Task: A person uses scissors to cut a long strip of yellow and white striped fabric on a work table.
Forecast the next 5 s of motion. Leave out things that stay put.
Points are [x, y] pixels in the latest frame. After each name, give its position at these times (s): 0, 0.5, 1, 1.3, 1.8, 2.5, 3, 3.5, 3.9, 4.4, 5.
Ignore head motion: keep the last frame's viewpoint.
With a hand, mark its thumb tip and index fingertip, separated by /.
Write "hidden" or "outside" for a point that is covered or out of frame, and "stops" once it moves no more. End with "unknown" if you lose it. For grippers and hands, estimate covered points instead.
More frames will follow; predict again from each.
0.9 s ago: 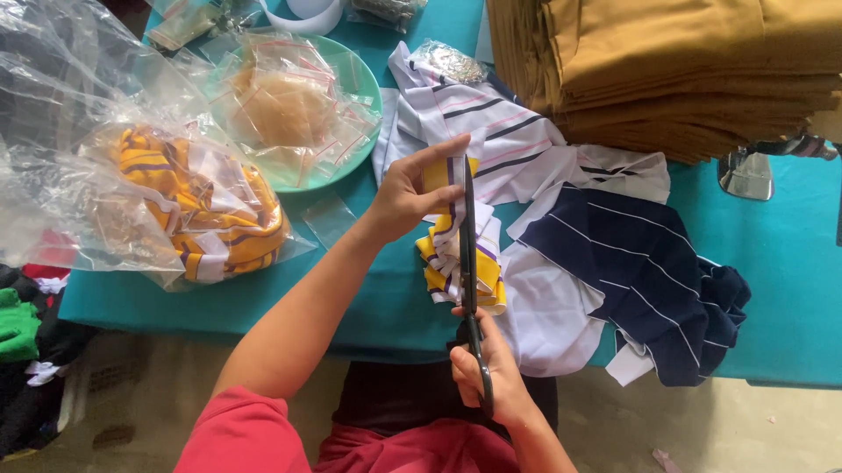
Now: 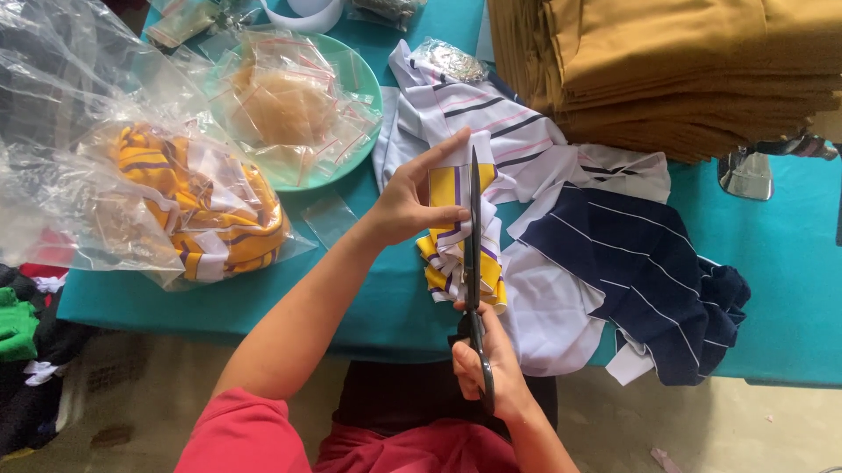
left hand: [467, 215]/[471, 138] [462, 191]/[468, 141] [470, 216]/[473, 135] [461, 182]/[455, 134] [453, 169]/[474, 173] [456, 173]/[477, 177] [454, 172]/[476, 184] [454, 171]/[478, 180] [460, 187]/[476, 178] [466, 194]/[484, 188] [461, 193]/[484, 187]

